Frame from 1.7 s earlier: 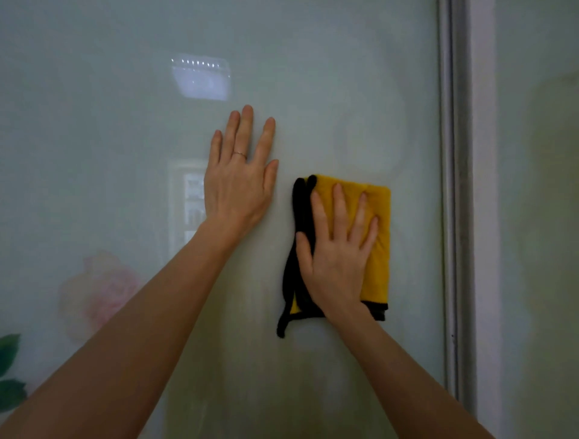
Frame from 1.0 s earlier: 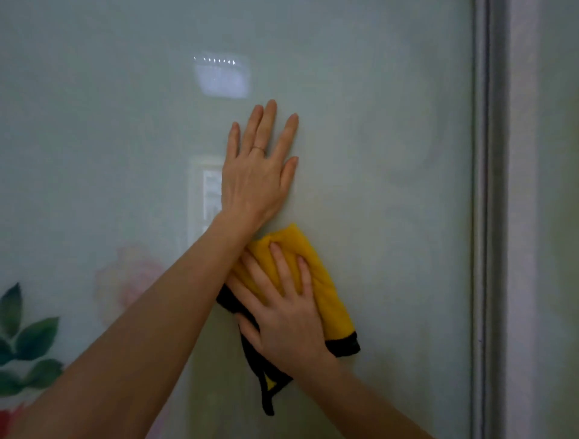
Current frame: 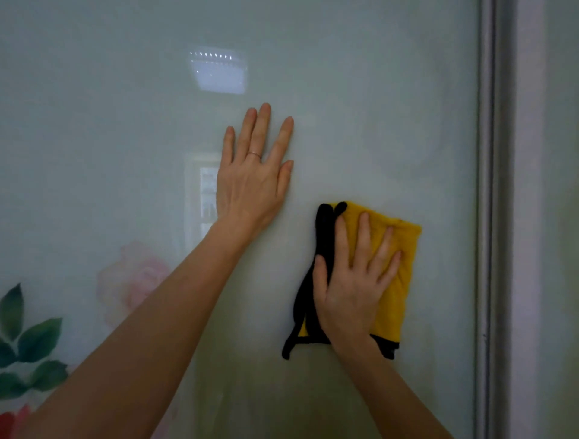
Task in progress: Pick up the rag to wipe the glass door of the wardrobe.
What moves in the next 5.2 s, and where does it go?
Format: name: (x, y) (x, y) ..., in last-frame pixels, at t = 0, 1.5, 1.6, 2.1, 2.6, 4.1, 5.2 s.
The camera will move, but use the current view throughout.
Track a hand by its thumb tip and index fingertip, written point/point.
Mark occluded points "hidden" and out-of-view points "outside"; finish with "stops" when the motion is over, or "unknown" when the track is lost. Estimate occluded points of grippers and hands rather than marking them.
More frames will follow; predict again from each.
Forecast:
yellow rag with black trim: (358, 277) (435, 213) (405, 228) (362, 213) (299, 245) (208, 262) (169, 347)
left hand: (284, 157)/(282, 117) (285, 156)/(281, 117) (284, 156)/(281, 117) (283, 155)/(281, 117) (234, 155)/(229, 117) (119, 182)/(113, 141) (117, 181)/(98, 138)
right hand: (324, 250)/(346, 218) (401, 185)/(426, 156) (365, 204)/(385, 170) (319, 192)/(335, 155) (255, 225)/(270, 186) (171, 241)/(183, 201) (133, 351)/(111, 316)

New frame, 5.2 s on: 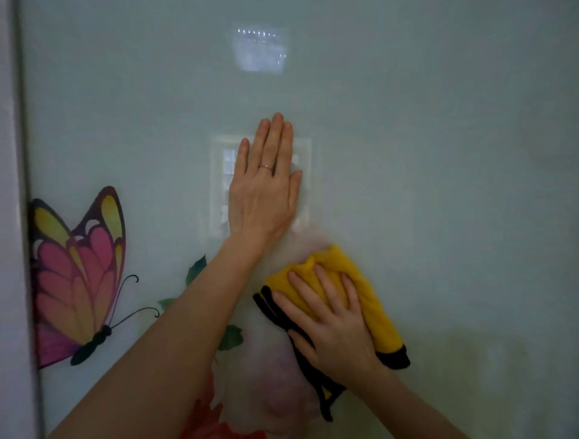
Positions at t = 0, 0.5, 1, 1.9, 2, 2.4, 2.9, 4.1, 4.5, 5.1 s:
yellow rag with black trim: (331, 319) (346, 272) (323, 269) (200, 326) (206, 322) (176, 329) (130, 320) (225, 289) (256, 239) (273, 250)
left hand: (290, 164)/(279, 122) (286, 162)/(277, 122) (266, 168)/(267, 130) (205, 172)/(207, 134) (206, 172)/(209, 134) (192, 181)/(193, 143) (172, 187)/(174, 147) (128, 236)/(121, 198) stops
right hand: (291, 321)/(278, 288) (305, 254)/(323, 216) (282, 247)/(297, 211) (162, 320)/(153, 281) (165, 314)/(160, 276) (128, 322)/(123, 293) (76, 318)/(83, 273) (190, 260)/(206, 225) (222, 215)/(241, 179) (239, 223)/(264, 193)

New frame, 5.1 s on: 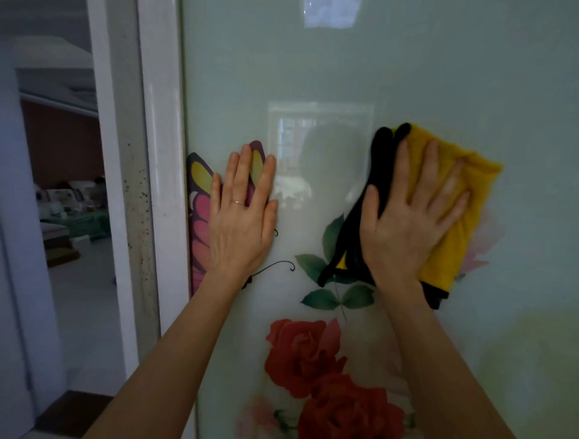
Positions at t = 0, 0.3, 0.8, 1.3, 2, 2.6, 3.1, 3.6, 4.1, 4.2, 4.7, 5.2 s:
yellow rag with black trim: (418, 212) (334, 199) (344, 285) (310, 327) (318, 332) (376, 318) (471, 310) (508, 319) (569, 313) (543, 313) (560, 323) outside
left hand: (269, 195)/(263, 155) (268, 192)/(263, 156) (254, 217)/(247, 182) (247, 232)/(239, 198) (248, 241)/(238, 207) (273, 250)/(259, 216) (359, 269)/(355, 235) (386, 260)/(379, 224) (419, 261)/(411, 225) (435, 256)/(424, 221) (459, 249)/(450, 215) (457, 248)/(450, 214)
right hand: (379, 182)/(412, 149) (291, 179)/(303, 139) (304, 260)/(321, 227) (273, 304)/(269, 276) (279, 311)/(280, 282) (339, 290)/(351, 260) (444, 274)/(472, 250) (481, 280)/(515, 257) (536, 276)/(574, 251) (510, 275)/(547, 251) (517, 288)/(544, 260) outside

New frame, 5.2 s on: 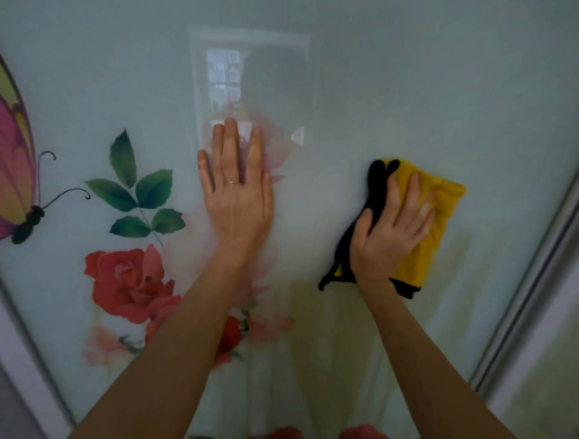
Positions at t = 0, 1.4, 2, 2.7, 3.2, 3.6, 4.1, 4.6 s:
yellow rag with black trim: (399, 228) (393, 239) (421, 228) (463, 242) (497, 235) (524, 209) (502, 266) (513, 247)
left hand: (258, 165)/(246, 129) (329, 174)/(323, 136) (339, 173)/(324, 137) (379, 182)/(371, 145) stops
right hand: (374, 203)/(398, 176) (354, 226)/(357, 197) (382, 212)/(394, 178) (424, 235)/(430, 205) (462, 215)/(487, 186) (485, 189)/(513, 159) (473, 243)/(493, 220) (483, 222)/(510, 199)

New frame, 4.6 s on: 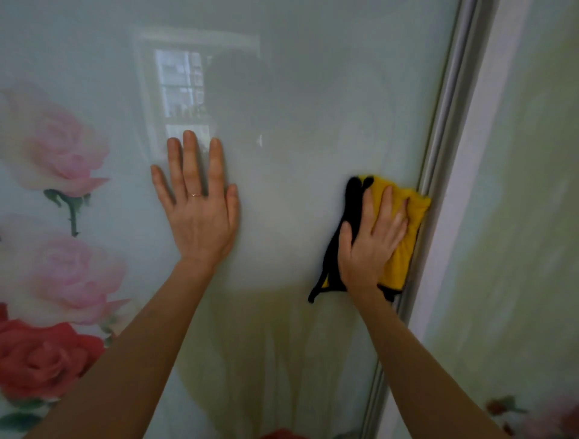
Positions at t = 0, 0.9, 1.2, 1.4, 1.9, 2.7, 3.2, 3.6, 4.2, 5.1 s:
yellow rag with black trim: (376, 237) (350, 227) (354, 183) (328, 257) (320, 194) (304, 250) (305, 236) (310, 298) (329, 306) (357, 300)
left hand: (225, 179)/(207, 140) (226, 179)/(207, 142) (225, 178)/(207, 142) (224, 180)/(207, 142) (224, 179)/(207, 144) (226, 181)/(209, 146) (227, 179)/(208, 143) (252, 225)/(255, 197) (264, 216)/(268, 185) (266, 218)/(269, 185)
right hand: (350, 215)/(371, 190) (315, 207)/(328, 177) (316, 163)/(332, 129) (290, 245)/(297, 216) (280, 177)/(289, 145) (268, 237)/(274, 207) (273, 217)/(283, 188) (281, 286)/(281, 260) (305, 290)/(312, 266) (333, 282)/(349, 259)

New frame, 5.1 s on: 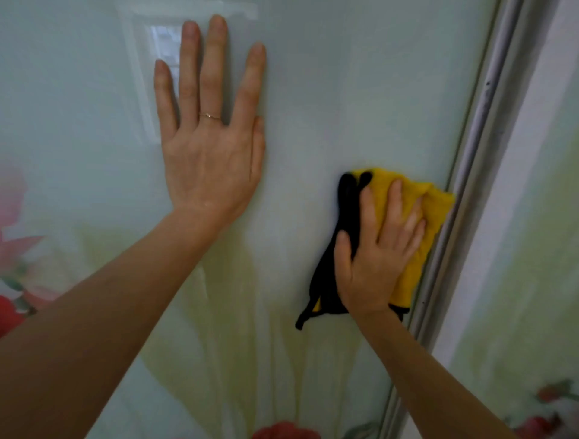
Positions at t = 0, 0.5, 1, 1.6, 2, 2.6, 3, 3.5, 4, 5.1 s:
yellow rag with black trim: (383, 244) (370, 191) (334, 194) (290, 213) (232, 271) (213, 299) (225, 263) (288, 255) (355, 256) (287, 224)
left hand: (243, 108)/(243, 41) (247, 106)/(243, 44) (212, 96)/(202, 24) (112, 94)/(84, 15) (95, 106)/(71, 34) (90, 107)/(70, 36) stops
right hand: (347, 222)/(370, 187) (330, 160)/(349, 118) (289, 173)/(294, 129) (243, 196)/(235, 154) (191, 271)/(155, 252) (176, 296)/(131, 288) (178, 255)/(158, 224) (246, 227)/(269, 192) (322, 230)/(345, 197) (237, 202)/(254, 157)

